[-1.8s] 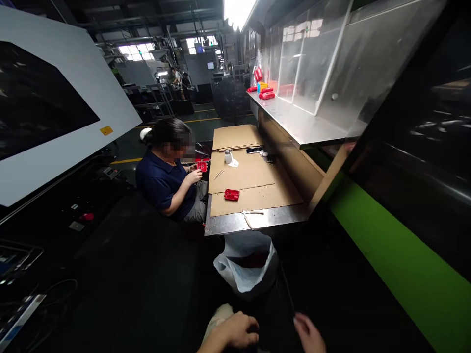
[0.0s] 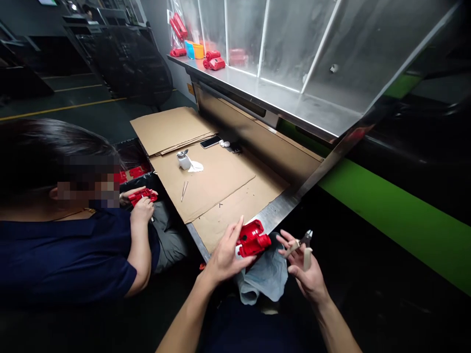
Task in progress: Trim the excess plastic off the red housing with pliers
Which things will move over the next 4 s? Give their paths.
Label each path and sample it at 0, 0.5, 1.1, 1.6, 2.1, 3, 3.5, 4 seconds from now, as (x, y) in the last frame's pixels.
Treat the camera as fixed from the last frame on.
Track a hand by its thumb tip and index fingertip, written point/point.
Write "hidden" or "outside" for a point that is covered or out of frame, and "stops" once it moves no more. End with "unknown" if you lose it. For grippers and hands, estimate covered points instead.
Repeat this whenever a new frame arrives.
red plastic housing: (252, 238) (288, 288) (273, 306) (272, 319) (238, 290) (233, 310) (240, 308) (249, 302)
cutting pliers with cream handles: (303, 247) (337, 259) (320, 273) (338, 302) (321, 290) (280, 327) (282, 332) (315, 313)
left hand: (250, 254)/(242, 216) (239, 332)/(253, 237) outside/(291, 277) outside/(298, 311) outside/(270, 286) outside/(280, 312) outside/(277, 288) outside/(253, 249)
right hand: (289, 269)/(288, 244) (339, 304)/(303, 247) (331, 314)/(291, 257) outside/(298, 273) (325, 305)/(298, 265) (278, 327)/(286, 289) (280, 330)/(283, 303) (309, 320)/(304, 287)

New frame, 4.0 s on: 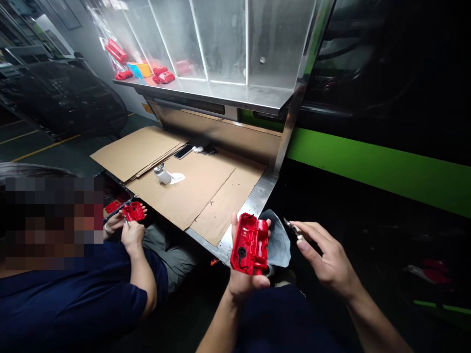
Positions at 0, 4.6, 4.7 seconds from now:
red plastic housing: (250, 245) (243, 262) (243, 262)
cutting pliers with cream handles: (297, 231) (254, 253) (255, 253)
left hand: (270, 284)/(244, 215) (157, 215)/(152, 224) (156, 215)/(151, 224)
right hand: (298, 242)/(290, 226) (257, 261)/(254, 238) (256, 261)/(254, 238)

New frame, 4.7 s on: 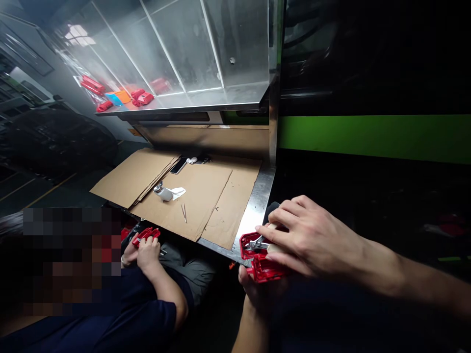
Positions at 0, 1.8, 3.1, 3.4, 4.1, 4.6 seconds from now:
red plastic housing: (261, 258) (269, 248) (261, 253) (265, 253) (260, 246) (256, 242)
cutting pliers with cream handles: (265, 245) (288, 249) (361, 192) (341, 245) (329, 231) (325, 232)
left hand: (165, 233)/(162, 243) (273, 272)/(253, 225) (238, 285)/(280, 241) (231, 276)/(293, 249) unknown
right hand: (268, 251)/(261, 231) (275, 269)/(278, 253) (356, 191)/(363, 187) (340, 244)/(344, 253) (327, 232)/(329, 231) (323, 233)/(326, 231)

